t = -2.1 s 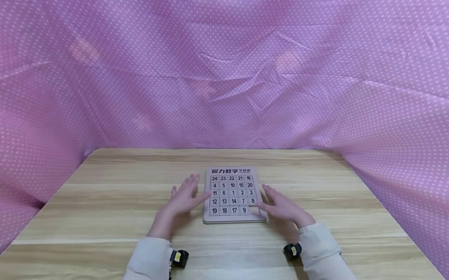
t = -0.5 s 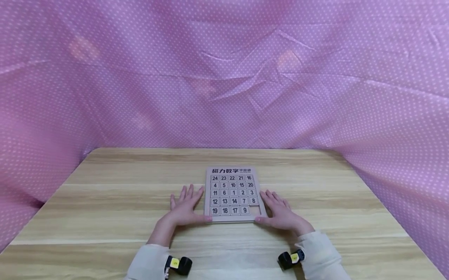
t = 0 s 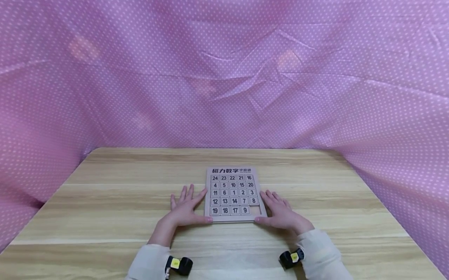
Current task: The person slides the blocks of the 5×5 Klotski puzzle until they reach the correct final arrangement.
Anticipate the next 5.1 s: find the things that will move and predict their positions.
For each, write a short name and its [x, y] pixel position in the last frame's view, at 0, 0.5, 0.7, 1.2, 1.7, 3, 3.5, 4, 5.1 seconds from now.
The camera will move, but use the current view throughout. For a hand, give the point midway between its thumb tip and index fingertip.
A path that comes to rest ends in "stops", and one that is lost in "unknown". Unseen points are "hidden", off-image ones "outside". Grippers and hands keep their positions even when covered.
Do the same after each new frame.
number 8 tile: [254, 201] [254, 201] [254, 201] [254, 205] [254, 210] hidden hidden [256, 211] hidden
number 7 tile: [244, 201] [244, 201] [244, 201] [244, 201] [244, 201] hidden [255, 202] stops
number 12 tile: [215, 201] [215, 201] [215, 201] [215, 201] [215, 201] hidden [226, 203] stops

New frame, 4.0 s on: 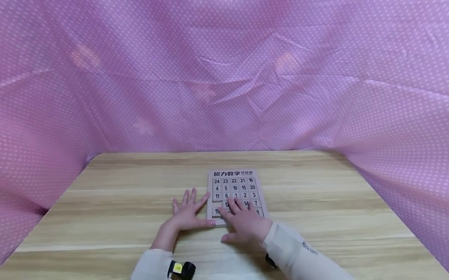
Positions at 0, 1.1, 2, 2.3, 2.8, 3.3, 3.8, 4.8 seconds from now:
number 8 tile: [257, 212] hidden [256, 212] [253, 213] [248, 213] stops
number 7 tile: [256, 203] [256, 203] [256, 203] hidden hidden hidden [261, 213] [259, 213]

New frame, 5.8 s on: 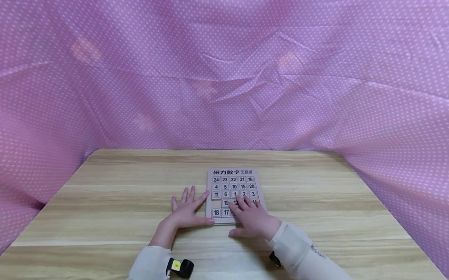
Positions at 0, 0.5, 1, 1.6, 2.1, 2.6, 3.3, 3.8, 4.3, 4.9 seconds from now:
number 8 tile: [245, 210] [245, 210] [245, 210] [245, 210] [245, 210] [245, 210] [239, 210] [235, 210] stops
number 7 tile: [255, 211] [255, 211] [255, 211] [255, 211] hidden hidden hidden [245, 210] stops
number 18 tile: [217, 212] [217, 212] [216, 210] [216, 205] [216, 202] stops
number 17 tile: [227, 212] [227, 212] [227, 212] [227, 212] [227, 212] [227, 212] [220, 211] [215, 210] stops
number 9 tile: [235, 211] [235, 211] [235, 211] [235, 211] [235, 211] [235, 211] [229, 211] [225, 211] stops
right hand: [225, 217] [219, 224] [212, 227] unknown

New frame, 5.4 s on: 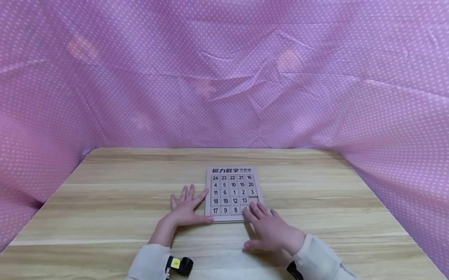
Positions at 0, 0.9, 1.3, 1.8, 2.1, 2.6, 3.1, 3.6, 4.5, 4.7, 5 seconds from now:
number 8 tile: [236, 210] [236, 210] [236, 210] [236, 210] [236, 210] [236, 210] [236, 210] [236, 210] [229, 211] stops
number 7 tile: [246, 209] hidden hidden hidden hidden hidden hidden hidden [240, 210] stops
number 14 tile: [256, 209] [256, 210] [256, 210] [256, 210] [256, 210] [256, 210] [256, 210] [254, 210] [249, 210] stops
number 13 tile: [245, 201] [251, 201] [253, 201] stops
number 19 tile: [225, 201] [231, 201] [235, 201] stops
number 18 tile: [216, 201] [222, 201] [225, 201] stops
number 17 tile: [215, 211] [215, 211] [215, 211] [215, 211] [216, 211] [216, 206] [216, 201] stops
number 9 tile: [226, 210] [226, 210] [226, 210] [226, 210] [226, 210] [226, 210] [226, 210] [226, 210] [219, 211] stops

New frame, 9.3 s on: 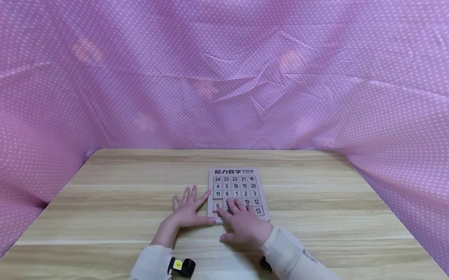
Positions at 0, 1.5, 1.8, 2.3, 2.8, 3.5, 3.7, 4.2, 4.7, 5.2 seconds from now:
number 8 tile: [228, 212] [228, 212] [221, 211] stops
number 7 tile: [239, 212] [239, 212] [232, 212] [228, 212] stops
number 14 tile: [249, 212] [249, 212] [242, 211] stops
number 13 tile: [258, 211] [257, 211] [252, 211] stops
number 12 tile: [257, 201] [257, 201] [257, 201] [257, 201] hidden hidden hidden [257, 211] [256, 212] hidden
right hand: [215, 223] [254, 222] [248, 223] [246, 224] [249, 215] [247, 208] [247, 209] [249, 218] unknown

